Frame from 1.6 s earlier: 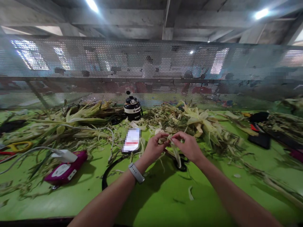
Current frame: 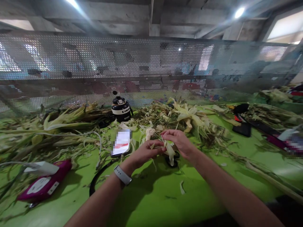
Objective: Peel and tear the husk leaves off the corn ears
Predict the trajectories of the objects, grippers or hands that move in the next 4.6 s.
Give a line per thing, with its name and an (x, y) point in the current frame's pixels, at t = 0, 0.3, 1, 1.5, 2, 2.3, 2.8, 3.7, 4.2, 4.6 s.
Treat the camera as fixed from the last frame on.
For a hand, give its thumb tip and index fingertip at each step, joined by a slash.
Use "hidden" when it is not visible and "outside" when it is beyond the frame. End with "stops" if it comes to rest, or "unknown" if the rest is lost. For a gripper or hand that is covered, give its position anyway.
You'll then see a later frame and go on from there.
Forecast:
pale corn husk strips, knotted together: (168, 149) (178, 163) (166, 148) (162, 144) (157, 141) (157, 141) (155, 138) (155, 136) (156, 139) (159, 137)
left hand: (167, 150)/(167, 149) (175, 169)/(176, 173) (166, 144)/(164, 144) (154, 132)/(160, 139) (150, 131)/(151, 140) (159, 134)/(158, 141) (155, 132)/(154, 139) (161, 137)/(160, 140) (155, 132)/(154, 133) (153, 131)/(160, 132)
right hand: (162, 137)/(165, 140) (163, 133)/(165, 135) (165, 136)/(166, 140) (163, 136)/(164, 139) (162, 138)/(162, 138) (161, 137)/(160, 136) (160, 139)/(161, 141) (159, 144)/(161, 147) (162, 150)/(168, 152) (169, 129)/(169, 135)

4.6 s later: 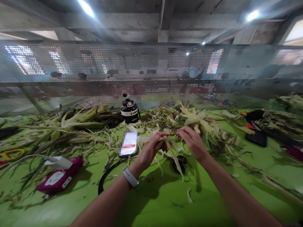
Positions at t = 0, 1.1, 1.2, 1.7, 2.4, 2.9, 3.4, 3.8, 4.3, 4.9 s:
pale corn husk strips, knotted together: (167, 141) (171, 145) (172, 143) (170, 145) (168, 142) (168, 144) (165, 141) (165, 137) (170, 136) (168, 144)
left hand: (161, 135)/(168, 136) (174, 146)/(162, 141) (173, 145)/(166, 141) (170, 146)/(171, 148) (165, 141)/(167, 147) (169, 141)/(166, 150) (162, 137)/(161, 144) (163, 137)/(166, 136) (172, 152)/(170, 134) (161, 134)/(167, 141)
right hand: (177, 133)/(177, 139) (170, 137)/(174, 142) (170, 137)/(173, 141) (169, 137)/(171, 140) (172, 133)/(172, 133) (170, 136)/(171, 137) (168, 139)/(174, 149) (171, 140)/(172, 148) (176, 131)/(174, 130) (170, 135)/(170, 136)

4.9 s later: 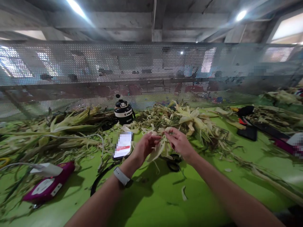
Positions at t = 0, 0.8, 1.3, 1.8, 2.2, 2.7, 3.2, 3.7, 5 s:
pale corn husk strips, knotted together: (162, 144) (159, 137) (158, 138) (158, 139) (158, 140) (159, 142) (156, 142) (160, 142) (160, 143)
left hand: (154, 134)/(161, 140) (159, 140)/(163, 143) (164, 140)/(162, 143) (168, 144)/(166, 148) (170, 148)/(167, 153) (171, 149)/(161, 158) (163, 139)/(159, 151) (161, 138)/(159, 148) (161, 139)/(159, 147)
right hand: (164, 134)/(164, 136) (163, 136)/(163, 137) (163, 137)/(164, 139) (163, 136)/(164, 140) (164, 137)/(165, 141) (165, 135)/(165, 136) (164, 135)/(168, 139) (161, 144)/(165, 146) (164, 149)/(164, 148)

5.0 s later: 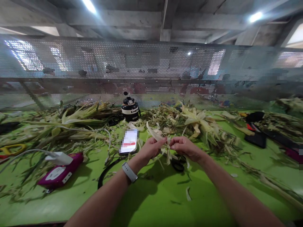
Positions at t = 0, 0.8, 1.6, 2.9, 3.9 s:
left hand: (168, 138)/(164, 146) (171, 145)/(168, 148) (172, 145)/(163, 153) (176, 152)/(168, 157) (172, 145)/(170, 152)
right hand: (170, 148)/(169, 148) (170, 137)/(172, 145) (166, 139)/(168, 146) (166, 146)/(163, 143) (173, 133)/(179, 148)

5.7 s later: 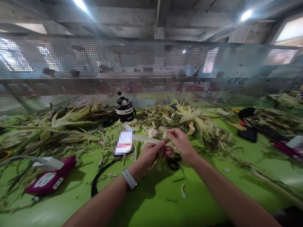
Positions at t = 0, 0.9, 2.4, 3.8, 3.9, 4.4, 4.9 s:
pale corn husk strips, knotted together: (161, 143) (151, 141) (159, 137) (161, 141) stops
left hand: (166, 140)/(169, 145) (162, 137)/(163, 137) (163, 138)/(161, 135) (169, 143)/(163, 155) (167, 142)/(163, 153) (165, 141)/(161, 147) (162, 140)/(159, 145)
right hand: (167, 132)/(169, 134) (157, 154)/(163, 157) (165, 142)/(162, 143) (166, 133)/(167, 136) (166, 133)/(168, 136) (166, 133)/(168, 137) (166, 136)/(166, 143)

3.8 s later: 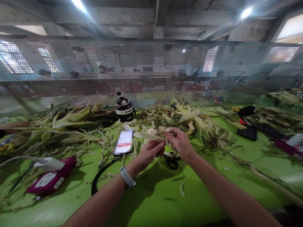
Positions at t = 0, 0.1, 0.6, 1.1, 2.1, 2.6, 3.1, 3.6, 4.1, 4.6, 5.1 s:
left hand: (167, 142)/(162, 154) (166, 142)/(162, 152) (164, 141)/(160, 146) (161, 140)/(158, 145) (160, 135)/(160, 136) (157, 133)/(157, 138) (162, 137)/(159, 143) (159, 135)/(157, 143) (159, 134)/(158, 139) (158, 133)/(154, 141) (160, 135)/(157, 142)
right hand: (164, 133)/(166, 136) (165, 132)/(167, 135) (165, 132)/(167, 136) (165, 135)/(165, 142) (162, 149)/(163, 151) (162, 144)/(162, 145) (162, 142)/(162, 143) (162, 141)/(163, 142) (162, 137)/(167, 136) (157, 145)/(161, 146) (159, 142)/(163, 147)

